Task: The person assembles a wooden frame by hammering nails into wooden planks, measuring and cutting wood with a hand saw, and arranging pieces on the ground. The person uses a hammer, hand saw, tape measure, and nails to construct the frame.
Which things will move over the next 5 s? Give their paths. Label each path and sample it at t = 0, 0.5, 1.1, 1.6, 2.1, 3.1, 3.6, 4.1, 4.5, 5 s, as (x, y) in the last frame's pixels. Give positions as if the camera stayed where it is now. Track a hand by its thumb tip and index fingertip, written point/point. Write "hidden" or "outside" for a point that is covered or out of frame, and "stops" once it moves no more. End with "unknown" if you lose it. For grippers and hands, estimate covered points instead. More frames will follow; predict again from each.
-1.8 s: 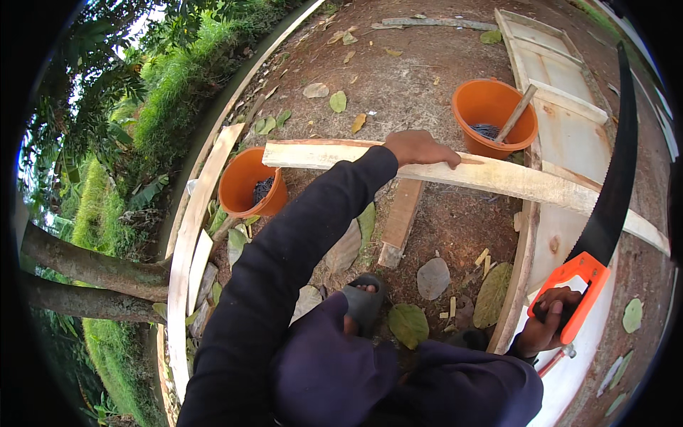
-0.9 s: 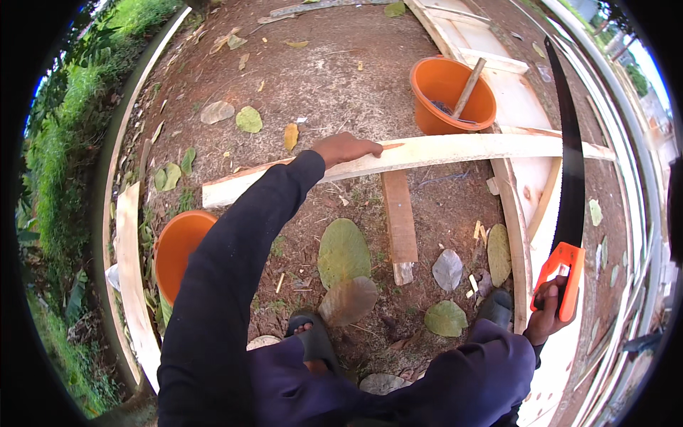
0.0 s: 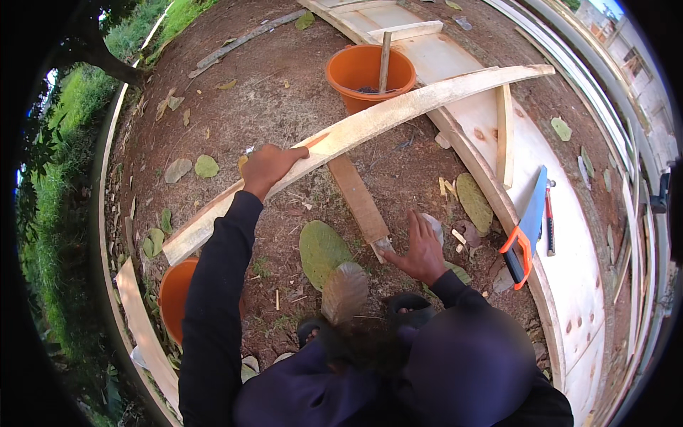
long pale wooden plank: (368, 122) (381, 129) (392, 132) (400, 142) (412, 152) (420, 155) stops
hand saw with orange handle: (531, 219) (531, 219) (531, 219) (531, 219) (531, 219) (531, 219) (531, 219) (534, 218) (540, 228) (419, 214)
short brown wooden block: (355, 194) (404, 173) (412, 169) (412, 169) (412, 169) (397, 173) (400, 175) (402, 182) stops
left hand: (307, 155)/(283, 166) (316, 172)/(284, 182) (312, 181)/(286, 186) (335, 166)/(309, 177) (357, 171)/(332, 183) (360, 184)/(339, 194) (361, 182)/(338, 192) (361, 185)/(339, 194) (361, 185)/(339, 194) (363, 187)/(344, 200)
right hand: (394, 249)/(419, 212) (404, 215)/(424, 190) (420, 114)/(414, 114) (443, 124)/(441, 125) (459, 133)/(457, 136) (404, 217)/(423, 197) (408, 229)/(430, 200) (507, 267)/(526, 244) (525, 277)/(534, 267) (446, 277)/(447, 245)

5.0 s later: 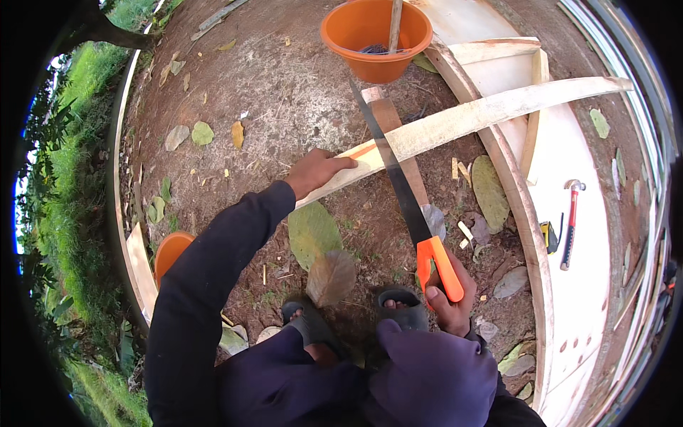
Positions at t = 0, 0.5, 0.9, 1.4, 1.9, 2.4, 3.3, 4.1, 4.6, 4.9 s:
long pale wooden plank: (429, 132) (417, 139) (420, 138) (412, 139) (413, 141) (417, 136) (409, 137) (409, 138) (408, 138) (417, 138)
hand saw with orange handle: (410, 208) (392, 236) (387, 219) (381, 209) (388, 236) (371, 187) (373, 207) (370, 201) (388, 247) (369, 179)
left hand: (354, 162)/(336, 174) (354, 167)/(335, 176) (358, 168)/(337, 178) (355, 164)/(334, 176) (356, 166)/(335, 177) (337, 156)/(332, 164) stops
right hand: (428, 288)/(440, 247) (405, 299)/(415, 268) (402, 279)/(411, 249) (404, 270)/(410, 241) (400, 290)/(411, 257) (387, 252)/(396, 220) (393, 265)/(398, 236) (389, 259)/(397, 227) (405, 295)/(411, 265) (387, 243)/(392, 211)

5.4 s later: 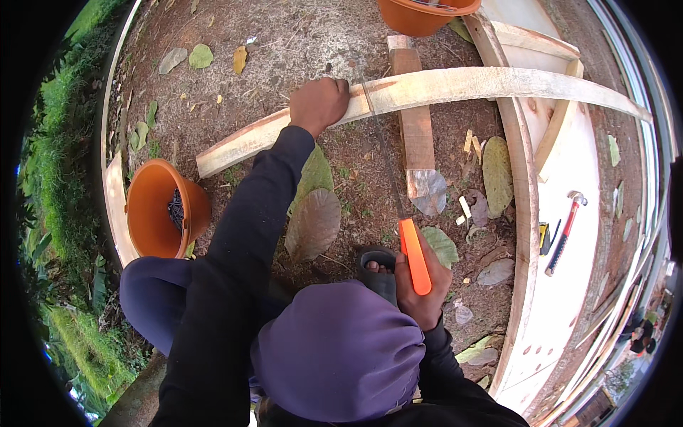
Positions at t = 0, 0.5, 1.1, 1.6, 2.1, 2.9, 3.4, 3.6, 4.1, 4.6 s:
hand saw with orange handle: (395, 190) (393, 194) (383, 103) (387, 137) (392, 199) (393, 200) (390, 159) (388, 172) (394, 199) (384, 144)
right hand: (402, 254)/(417, 223) (402, 255)/(416, 223) (389, 179)/(399, 145) (393, 205)/(403, 173) (397, 249)/(409, 217) (394, 253)/(409, 223) (390, 216)/(405, 181) (390, 236)/(405, 202) (395, 243)/(407, 208) (386, 200)/(400, 167)

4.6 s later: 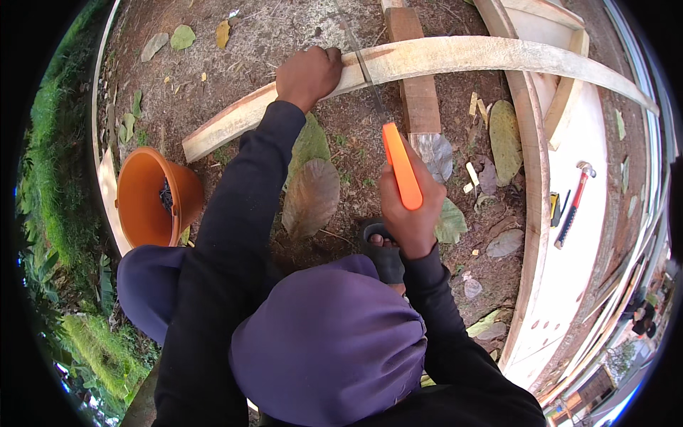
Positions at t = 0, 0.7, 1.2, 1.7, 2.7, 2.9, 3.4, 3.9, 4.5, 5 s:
hand saw with orange handle: (380, 107) (394, 170) (378, 85) (370, 71) (390, 171) (375, 106) (386, 179) (388, 149) (376, 111) (390, 185)
right hand: (385, 167)/(399, 131) (395, 218)/(408, 182) (384, 164)/(395, 128) (378, 148)/(392, 113) (393, 213)/(404, 177) (381, 176)/(394, 140) (392, 226)/(405, 193) (392, 200)/(405, 167) (383, 183)/(395, 149) (396, 235)/(409, 204)

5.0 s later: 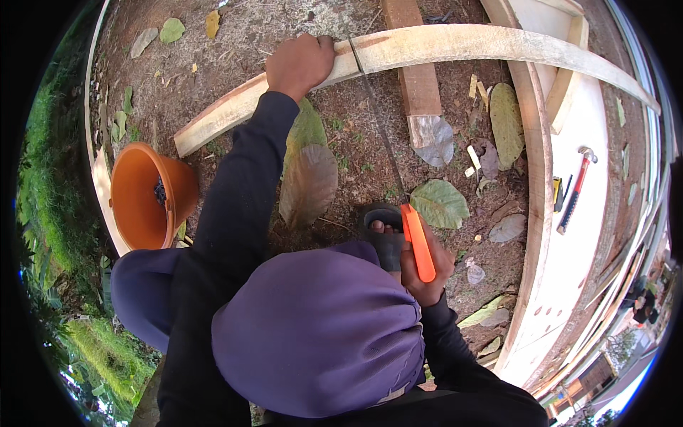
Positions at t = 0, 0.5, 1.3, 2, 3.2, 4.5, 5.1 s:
hand saw with orange handle: (394, 169) (391, 141) (387, 147) (391, 185) (395, 167) (380, 117) (383, 144)
right hand: (400, 221)/(414, 189) (396, 194)/(408, 162) (394, 206)/(405, 171) (396, 236)/(410, 205) (403, 223)/(413, 190) (388, 175)/(397, 139) (393, 213)/(404, 179)

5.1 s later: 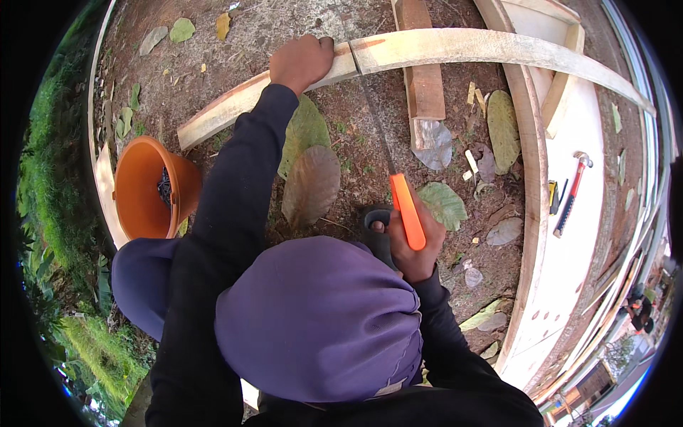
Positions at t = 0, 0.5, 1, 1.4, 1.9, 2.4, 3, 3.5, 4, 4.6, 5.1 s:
long pale wooden plank: (424, 46) (427, 46) (426, 42) (433, 45) (440, 44) (423, 41) (433, 45) (432, 41) (422, 39) (435, 48) (435, 48)
hand saw with orange handle: (384, 145) (396, 174) (381, 116) (383, 109) (385, 80) (388, 133) (377, 89) (372, 68) (387, 140) (380, 78) (378, 76)
right hand: (393, 212)/(404, 179) (403, 230)/(414, 197) (394, 178)/(406, 144) (392, 176)/(402, 145) (391, 162)/(400, 128) (400, 204)/(410, 167) (380, 155)/(390, 119) (379, 147)/(390, 110) (397, 212)/(407, 175) (384, 142)/(393, 108) (388, 148)/(397, 113)

